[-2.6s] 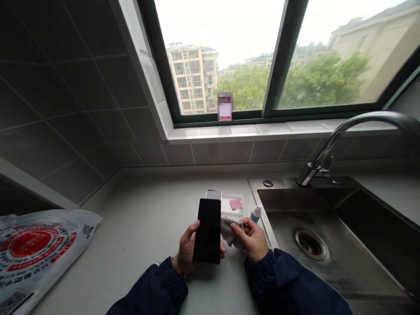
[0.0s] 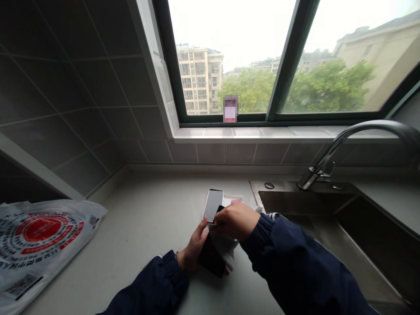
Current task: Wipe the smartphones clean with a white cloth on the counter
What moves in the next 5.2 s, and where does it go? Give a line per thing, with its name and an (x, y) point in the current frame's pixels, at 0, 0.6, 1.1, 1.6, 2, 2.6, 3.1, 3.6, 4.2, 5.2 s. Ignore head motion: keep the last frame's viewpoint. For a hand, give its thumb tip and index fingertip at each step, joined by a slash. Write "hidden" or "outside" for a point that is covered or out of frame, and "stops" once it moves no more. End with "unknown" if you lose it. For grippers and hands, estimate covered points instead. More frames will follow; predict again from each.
white cloth: (224, 245) (210, 233) (220, 226) (217, 229) (210, 243) (222, 231) (221, 230) (217, 233) stops
left hand: (208, 217)/(232, 226) (205, 218)/(229, 222) (203, 215)/(228, 219) (203, 216)/(227, 219) (200, 213)/(231, 226) (207, 218)/(231, 224) stops
right hand: (215, 230)/(219, 229) (208, 237)/(202, 215) (211, 255)/(209, 221) (211, 258)/(210, 225) (203, 278)/(200, 240) (221, 239)/(218, 215) (221, 238)/(220, 215) (215, 250)/(212, 223) (218, 245)/(213, 222) (218, 245)/(215, 221)

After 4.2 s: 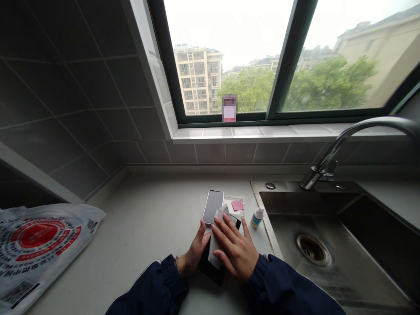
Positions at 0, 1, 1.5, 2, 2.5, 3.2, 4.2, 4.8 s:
black smartphone: (219, 249) (220, 251) (219, 248) (217, 249) (214, 241) (205, 228) (217, 244) (219, 248)
white cloth: (217, 238) (220, 238) (218, 245) (221, 239) (222, 244) (213, 259) (225, 235) (217, 245)
left hand: (205, 220)/(231, 227) (206, 222)/(232, 229) (206, 222)/(231, 228) (206, 222)/(232, 229) (204, 216)/(224, 216) (194, 212)/(222, 215) (205, 219)/(228, 221) (206, 224)/(233, 231)
right hand: (217, 250)/(212, 226) (218, 249)/(214, 224) (217, 254)/(212, 230) (224, 239)/(221, 216) (223, 245)/(218, 222) (216, 274)/(208, 244) (226, 240)/(228, 214) unknown

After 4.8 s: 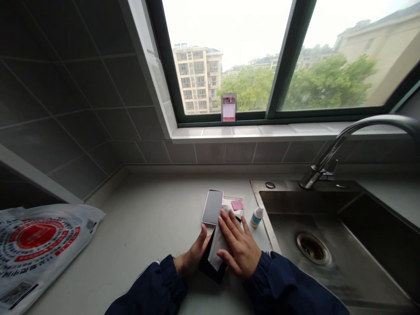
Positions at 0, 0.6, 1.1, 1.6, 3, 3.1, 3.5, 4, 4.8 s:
black smartphone: (219, 248) (218, 240) (211, 233) (212, 232) (213, 231) (213, 231) (213, 230) (213, 230) (221, 244)
white cloth: (217, 244) (207, 255) (206, 257) (204, 258) (205, 249) (206, 249) (207, 249) (208, 247) (215, 245)
left hand: (206, 224)/(233, 230) (199, 220)/(226, 234) (194, 215)/(221, 223) (193, 216)/(222, 227) (194, 217)/(223, 226) (194, 217)/(222, 223) (195, 216)/(222, 223) (194, 216)/(224, 224) (207, 228)/(228, 223)

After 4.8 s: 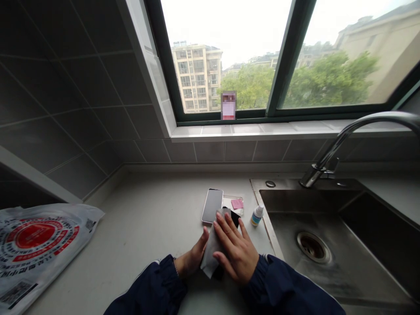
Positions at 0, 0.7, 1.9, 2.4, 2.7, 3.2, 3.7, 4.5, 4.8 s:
black smartphone: (220, 243) (214, 239) (209, 226) (216, 241) (218, 251) (216, 246) (214, 242) (218, 254) (219, 258)
white cloth: (215, 244) (221, 238) (212, 246) (222, 233) (226, 238) (228, 237) (228, 237) (227, 236) (229, 232)
left hand: (207, 227)/(228, 222) (210, 227)/(222, 220) (196, 212)/(218, 211) (209, 225)/(231, 236) (216, 233)/(233, 242) (212, 228)/(229, 233) (206, 223)/(230, 239) (214, 237)/(234, 249) (215, 240)/(234, 256)
right hand: (217, 251)/(215, 223) (224, 239)/(224, 215) (213, 268)/(206, 241) (226, 237)/(229, 212) (232, 235)/(229, 212) (237, 229)/(232, 211) (237, 227)/(234, 210) (235, 225)/(231, 214) (237, 220)/(230, 221)

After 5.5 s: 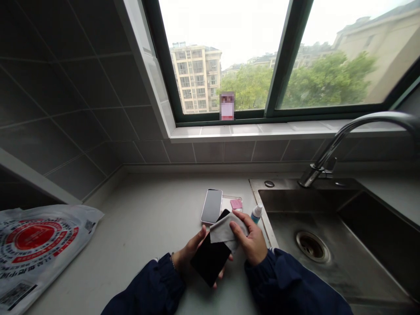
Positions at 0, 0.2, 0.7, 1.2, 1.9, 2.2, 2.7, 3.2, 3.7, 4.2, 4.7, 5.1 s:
left hand: (206, 225)/(231, 237) (207, 223)/(231, 234) (209, 230)/(232, 262) (210, 230)/(234, 251) (208, 229)/(232, 262) (209, 230)/(234, 256) (207, 228)/(231, 258) (208, 230)/(233, 260) (209, 233)/(232, 263) (207, 228)/(231, 252) (206, 227)/(230, 253) (214, 236)/(232, 249)

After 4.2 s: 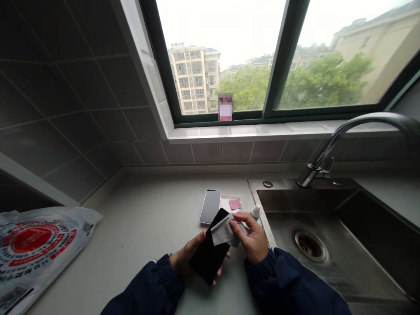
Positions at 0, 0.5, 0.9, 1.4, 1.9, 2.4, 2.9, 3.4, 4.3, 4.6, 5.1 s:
left hand: (206, 229)/(229, 253) (205, 228)/(229, 254) (213, 237)/(230, 250) (208, 232)/(230, 245) (206, 229)/(229, 254) (214, 242)/(230, 245) (209, 233)/(227, 240) (206, 231)/(229, 253) (208, 232)/(227, 239) (207, 231)/(228, 247) (209, 232)/(227, 243)

